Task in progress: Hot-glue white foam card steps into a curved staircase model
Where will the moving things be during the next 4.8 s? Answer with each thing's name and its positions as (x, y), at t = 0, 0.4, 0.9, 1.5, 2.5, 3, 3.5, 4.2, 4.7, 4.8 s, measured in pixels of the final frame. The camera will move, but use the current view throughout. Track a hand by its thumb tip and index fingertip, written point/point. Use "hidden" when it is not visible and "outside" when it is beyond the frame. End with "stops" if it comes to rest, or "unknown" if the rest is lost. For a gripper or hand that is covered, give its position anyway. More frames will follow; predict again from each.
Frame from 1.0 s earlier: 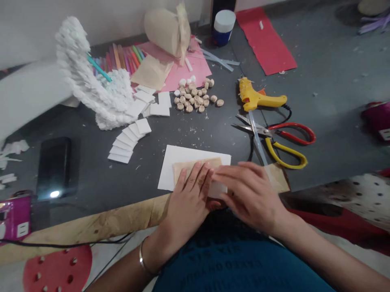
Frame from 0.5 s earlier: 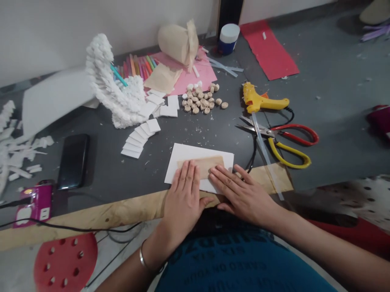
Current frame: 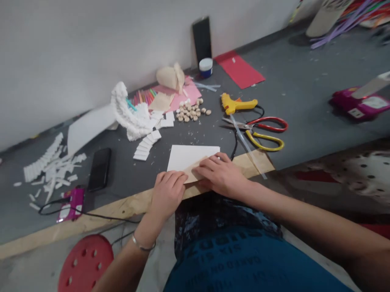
tan paper piece (foldable strip): (193, 173) (193, 138) (189, 131) (178, 128) (186, 129) (187, 129) (188, 129) (191, 131) (194, 133) (195, 133)
scissors with red and yellow handles: (252, 129) (252, 129) (245, 128) (231, 146) (212, 151) (214, 156) (213, 155) (213, 155) stops
left hand: (182, 183)/(188, 178) (192, 134)/(192, 130) (183, 129)/(187, 126) (173, 126)/(174, 123) (182, 125)/(183, 124) (183, 125)/(183, 126) (181, 125)/(184, 126) (194, 131)/(195, 130) (197, 133)/(197, 132) (197, 133)/(197, 132)
right hand: (201, 179)/(196, 173) (198, 136)/(200, 146) (266, 138)/(251, 126) (243, 138)/(223, 164) (220, 142)/(210, 170) (220, 146)/(217, 175) (216, 147)/(209, 169) (222, 149)/(199, 164) (218, 143)/(202, 161) (217, 145)/(202, 161)

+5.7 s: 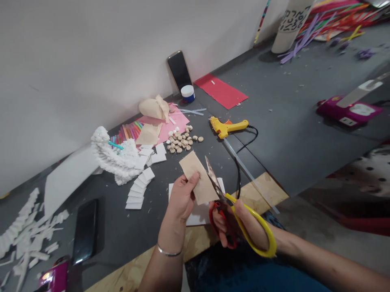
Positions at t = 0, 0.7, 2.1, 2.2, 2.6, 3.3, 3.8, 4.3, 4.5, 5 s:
tan paper piece (foldable strip): (199, 177) (205, 183) (207, 186) (207, 185) (197, 174) (194, 181) (198, 196) (203, 209) (202, 208) (201, 204)
tan paper piece (flat rectangle): hidden hidden hidden hidden hidden (208, 179) (194, 150) stops
scissors with red and yellow handles: (225, 203) (227, 201) (230, 197) (234, 192) (264, 129) stops
left hand: (201, 173)/(202, 171) (208, 177)/(209, 178) (214, 183)/(215, 183) (213, 183)/(214, 183) (198, 173)/(199, 170) (196, 181)/(193, 172) (187, 204)/(191, 202) (192, 216)/(195, 213) (190, 217)/(195, 214) (186, 215)/(189, 214)
right hand: (236, 198)/(222, 224) (224, 195)/(223, 211) (234, 191)/(229, 215) (236, 185)/(225, 202) (260, 139)/(264, 128) (197, 162)/(193, 160) (210, 190)/(196, 172) (218, 203)/(210, 203) (220, 205)/(214, 207) (219, 200)/(221, 200)

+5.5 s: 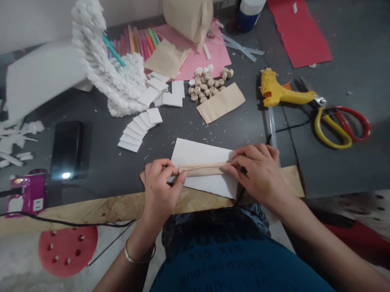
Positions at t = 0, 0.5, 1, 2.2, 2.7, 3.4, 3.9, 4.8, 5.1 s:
tan paper piece (foldable strip): (202, 170) (202, 169) (201, 171) (200, 173) (205, 171) (203, 172) (203, 174) (202, 180) (202, 181)
left hand: (182, 172)/(179, 177) (182, 168)/(176, 177) (185, 172)/(182, 160) (221, 203)/(213, 174) (219, 202)/(212, 173) (220, 202)/(211, 174) (215, 206)/(202, 176) (188, 190)/(193, 185) (186, 189)/(193, 185)
right hand: (224, 166)/(232, 168) (223, 165)/(235, 170) (223, 165)/(236, 168) (232, 175)/(222, 170) (226, 156)/(227, 159) (227, 192)/(214, 180) (219, 210)/(213, 176) (218, 185)/(219, 180) (219, 183)/(219, 180)

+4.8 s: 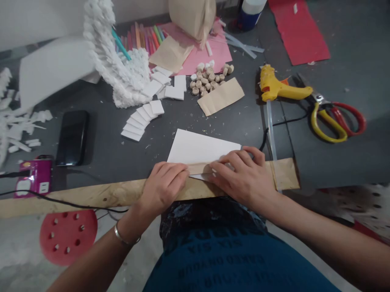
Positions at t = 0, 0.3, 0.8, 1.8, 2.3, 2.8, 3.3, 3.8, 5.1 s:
tan paper piece (foldable strip): (199, 169) (200, 169) (200, 165) (205, 160) (206, 159) (206, 159) (205, 159) (199, 158) (216, 157)
left hand: (186, 177)/(191, 173) (184, 177)/(191, 173) (189, 169)/(191, 168) (188, 161)/(189, 162) (186, 159)/(185, 162) (186, 159)/(182, 164) (184, 158)/(180, 163) (183, 155)/(182, 154) (212, 164)/(213, 157)
right hand: (214, 173)/(215, 169) (215, 172)/(216, 169) (224, 163)/(213, 164) (230, 160)/(226, 159) (228, 158)/(231, 159) (227, 156)/(235, 158) (228, 156)/(235, 156) (229, 156)/(215, 154) (227, 155)/(224, 158)

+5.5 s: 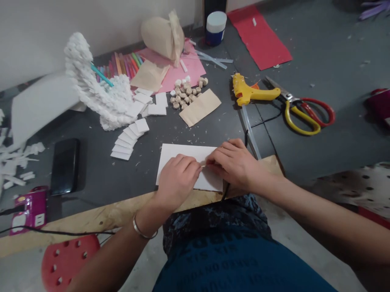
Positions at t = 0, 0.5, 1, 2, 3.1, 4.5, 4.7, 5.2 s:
tan paper piece (foldable strip): (203, 164) (203, 170) (193, 169) (188, 167) (184, 167) (197, 165) stops
left hand: (201, 168)/(199, 169) (194, 167)/(194, 175) (187, 167)/(187, 173) (174, 166)/(180, 167) (169, 173)/(184, 168) (210, 190)/(199, 162) (211, 190)/(203, 164) (212, 190)/(205, 164)
right hand: (208, 163)/(209, 164) (211, 164)/(211, 158) (202, 163)/(203, 167) (203, 162)/(203, 164) (210, 171)/(190, 166) (214, 164)/(210, 165) (220, 166)/(210, 168) (230, 157)/(221, 157)

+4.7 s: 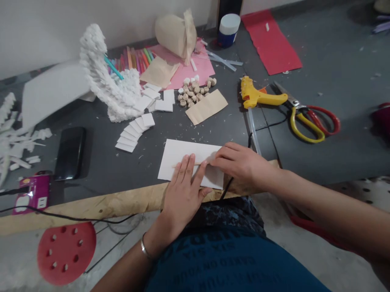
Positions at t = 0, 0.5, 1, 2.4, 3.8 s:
tan paper piece (foldable strip): (197, 165) (199, 163) (199, 164) (205, 164) (242, 182)
left hand: (210, 188)/(205, 162) (211, 188)/(207, 162) (212, 187)/(206, 161) (201, 166)/(198, 168) (226, 203)/(221, 206)
right hand: (221, 165)/(211, 166) (233, 157)/(224, 156) (220, 160)/(219, 163) (219, 163)/(216, 166) (254, 178)/(234, 171)

